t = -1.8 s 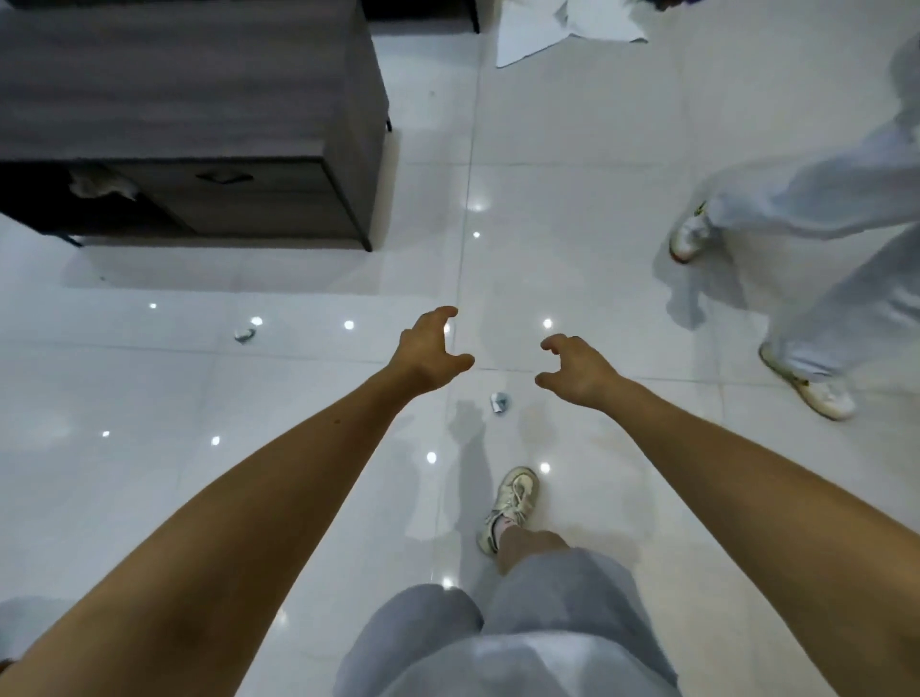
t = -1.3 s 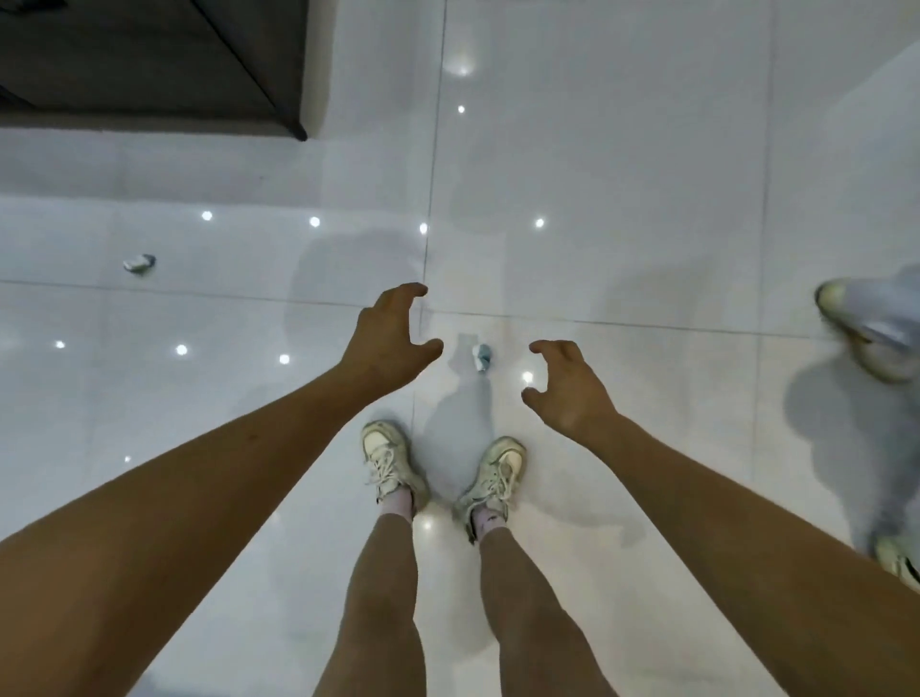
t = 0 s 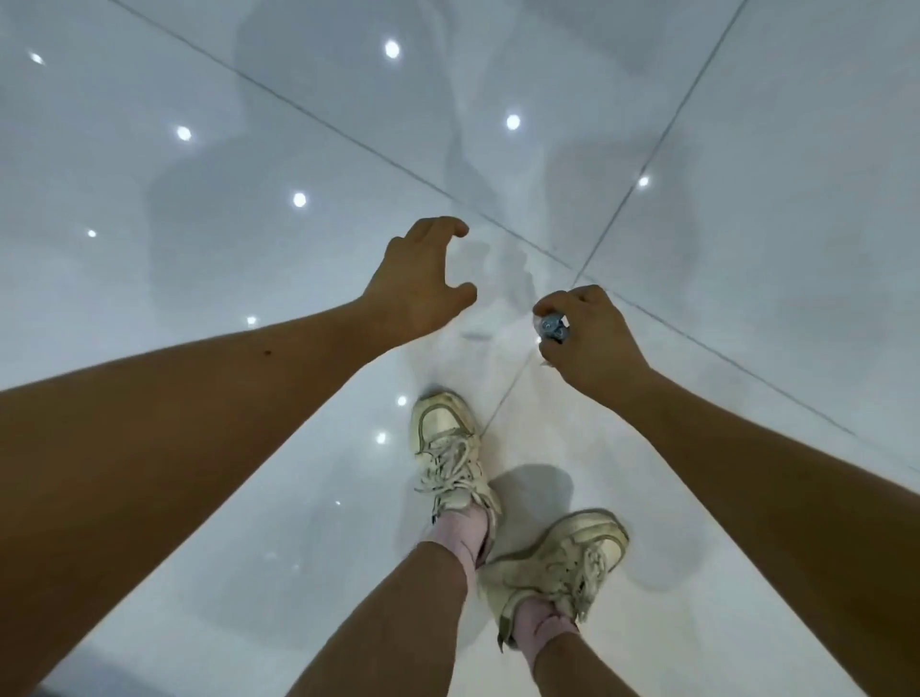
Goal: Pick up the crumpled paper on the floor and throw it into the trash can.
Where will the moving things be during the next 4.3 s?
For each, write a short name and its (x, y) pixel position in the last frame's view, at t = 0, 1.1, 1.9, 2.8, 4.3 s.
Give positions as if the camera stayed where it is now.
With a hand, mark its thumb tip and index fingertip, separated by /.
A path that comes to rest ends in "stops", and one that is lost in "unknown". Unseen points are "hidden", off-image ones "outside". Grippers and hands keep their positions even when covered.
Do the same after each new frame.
crumpled blue-white paper: (552, 328) outside outside hidden hidden
left hand: (474, 280)/(465, 218) outside outside unknown
right hand: (549, 337)/(535, 308) outside outside unknown

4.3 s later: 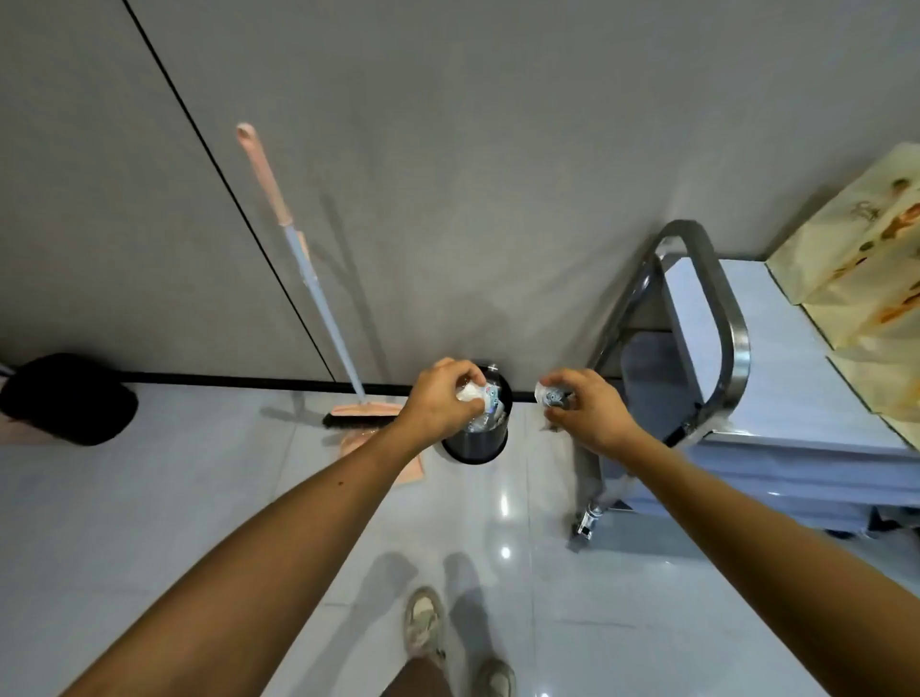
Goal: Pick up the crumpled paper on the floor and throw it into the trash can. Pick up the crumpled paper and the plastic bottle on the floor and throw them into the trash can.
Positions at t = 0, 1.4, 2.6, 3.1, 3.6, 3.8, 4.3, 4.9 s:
crumpled blue-white paper: (553, 395) (494, 307) hidden hidden hidden hidden hidden hidden
crumpled blue-white paper: (476, 395) (459, 298) hidden hidden hidden hidden hidden hidden
left hand: (478, 403)/(482, 385) (458, 297)/(462, 288) (574, 325)/(600, 306) outside outside unknown
right hand: (551, 410)/(544, 382) (491, 310)/(493, 292) (605, 369)/(631, 352) outside outside unknown

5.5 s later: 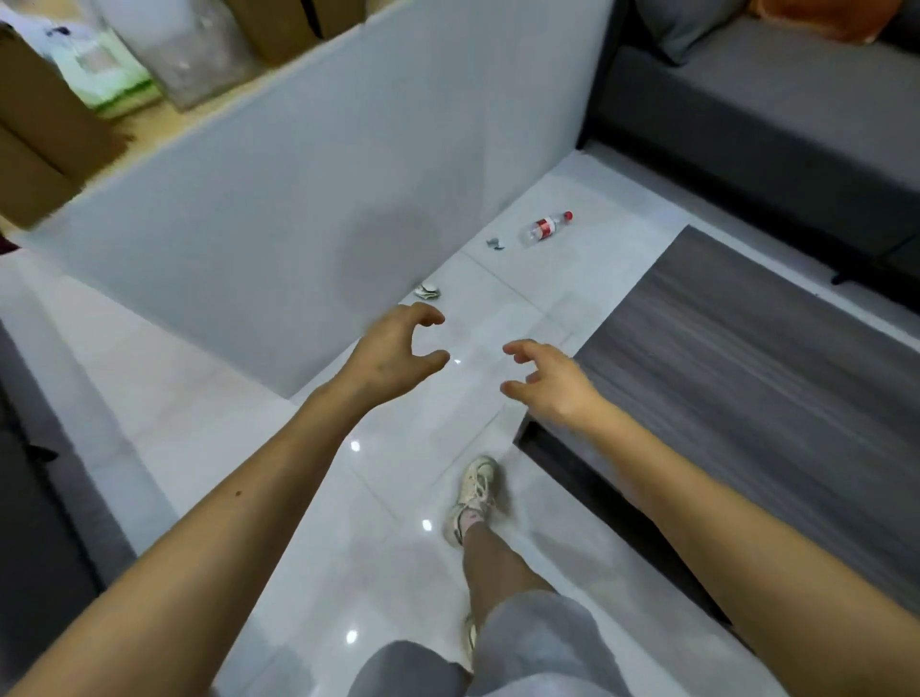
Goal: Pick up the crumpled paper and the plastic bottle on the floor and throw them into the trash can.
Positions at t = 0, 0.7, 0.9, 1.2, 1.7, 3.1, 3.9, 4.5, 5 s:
crumpled blue-patterned paper: (494, 243) (494, 243) (494, 243) (494, 243) (494, 243) (494, 242) (507, 248) (543, 167) (646, 251)
left hand: (446, 347)/(443, 312) (435, 152)/(439, 139) (444, 172)/(450, 163) (455, 235)/(460, 226) (443, 296)/(446, 284) (473, 231)/(485, 232) (479, 231)/(491, 231) (495, 131)/(516, 136) (595, 143)/(623, 167)
right hand: (500, 379)/(502, 344) (467, 184)/(474, 172) (469, 195)/(475, 184) (474, 242)/(477, 229) (468, 281)/(468, 270) (491, 245)/(497, 235) (503, 245)/(508, 239) (531, 159)/(545, 150) (625, 234)/(659, 229)

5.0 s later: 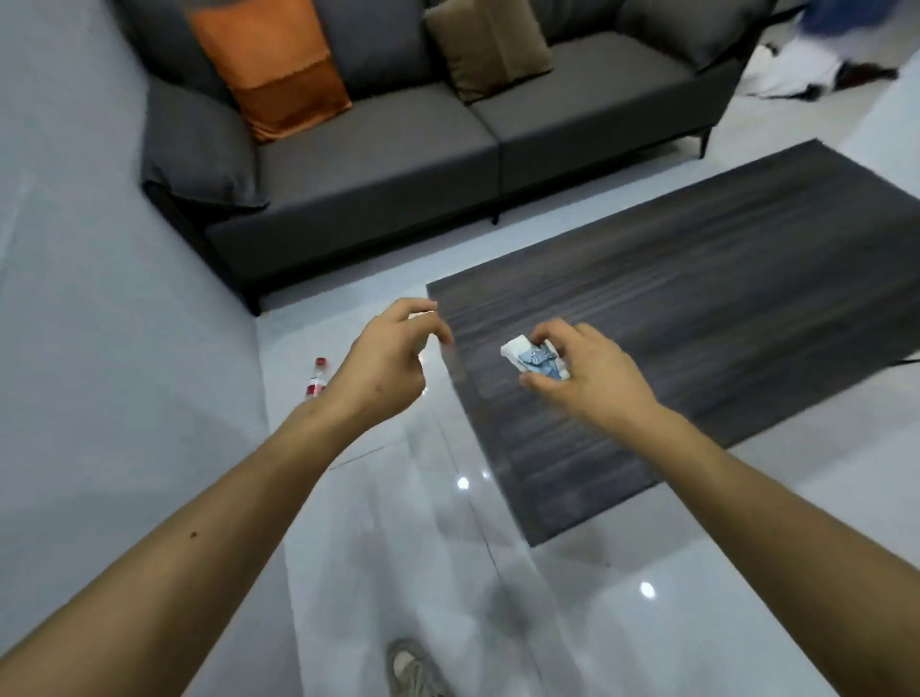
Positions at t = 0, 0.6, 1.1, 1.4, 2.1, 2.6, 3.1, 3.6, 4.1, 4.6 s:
crumpled blue-patterned paper: (535, 359) outside outside outside hidden hidden hidden hidden hidden hidden
left hand: (402, 343)/(449, 333) outside outside outside unknown
right hand: (521, 372)/(529, 338) outside outside outside unknown

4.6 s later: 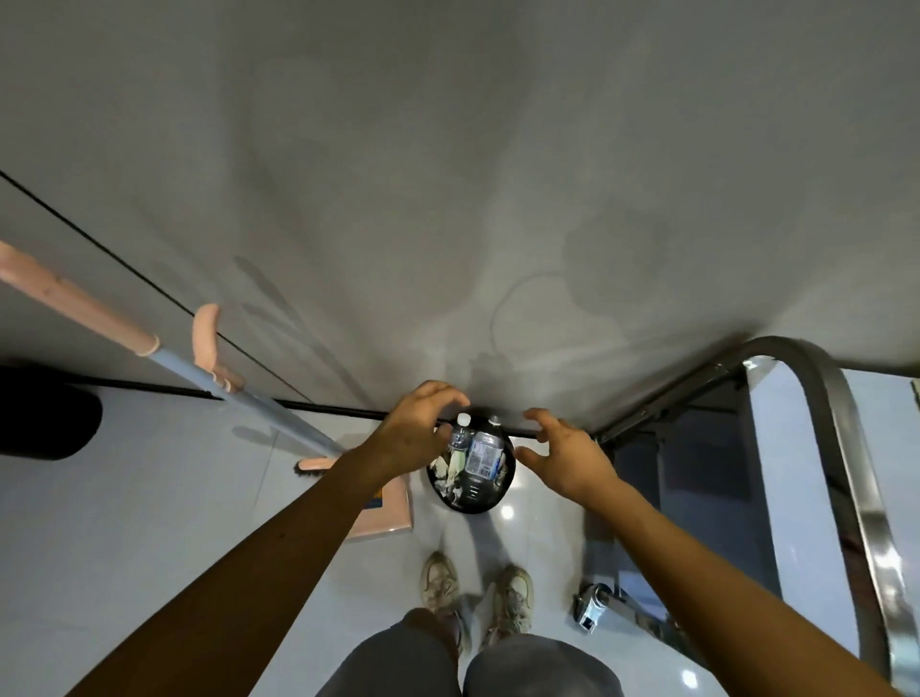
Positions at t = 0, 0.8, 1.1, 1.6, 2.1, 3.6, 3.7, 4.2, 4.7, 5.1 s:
left hand: (443, 423)/(464, 400) outside outside unknown
right hand: (514, 446)/(523, 408) outside outside unknown

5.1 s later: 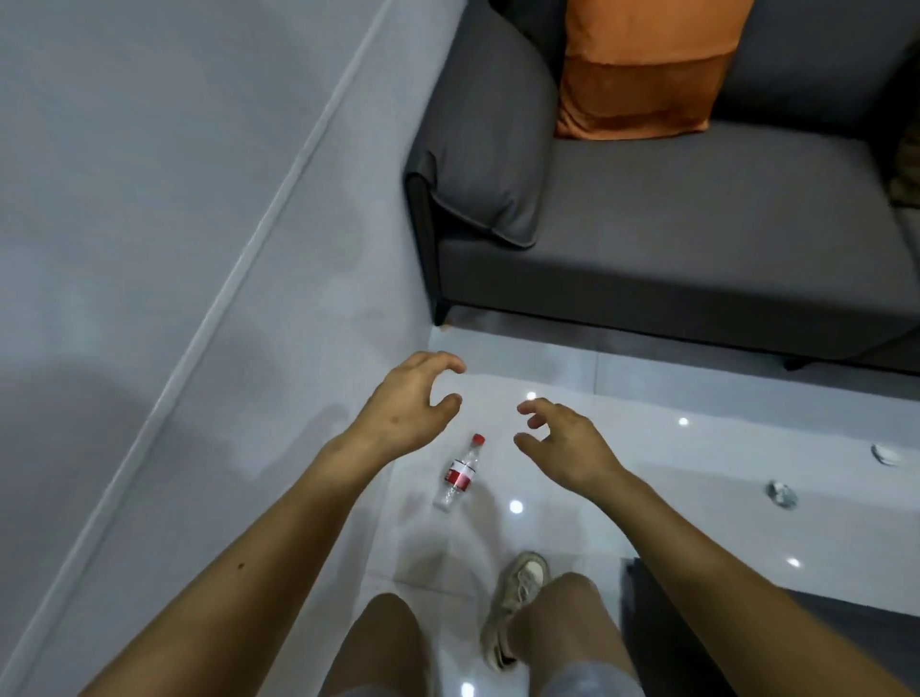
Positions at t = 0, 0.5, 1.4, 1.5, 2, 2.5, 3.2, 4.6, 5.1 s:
plastic bottle with red cap and label: (460, 473) (460, 473) (466, 472) (467, 472) (553, 468) (631, 450) (769, 412) (805, 418) outside
crumpled gray-white paper ball: (781, 494) (781, 494) (781, 494) (781, 494) (781, 494) (781, 494) (778, 488) (799, 490) outside
left hand: (459, 388)/(466, 357) (468, 431)/(471, 411) (473, 486)/(466, 446) (471, 490)/(469, 447) (549, 484)/(562, 446) (623, 466)/(649, 428) (750, 420)/(800, 400) (786, 423)/(838, 412) outside
right hand: (513, 431)/(514, 404) (488, 446)/(486, 427) (498, 485)/(500, 469) (503, 487)/(505, 471) (590, 504)/(601, 492) (655, 494)/(674, 485) (773, 469)/(795, 476) (804, 463)/(813, 459) outside

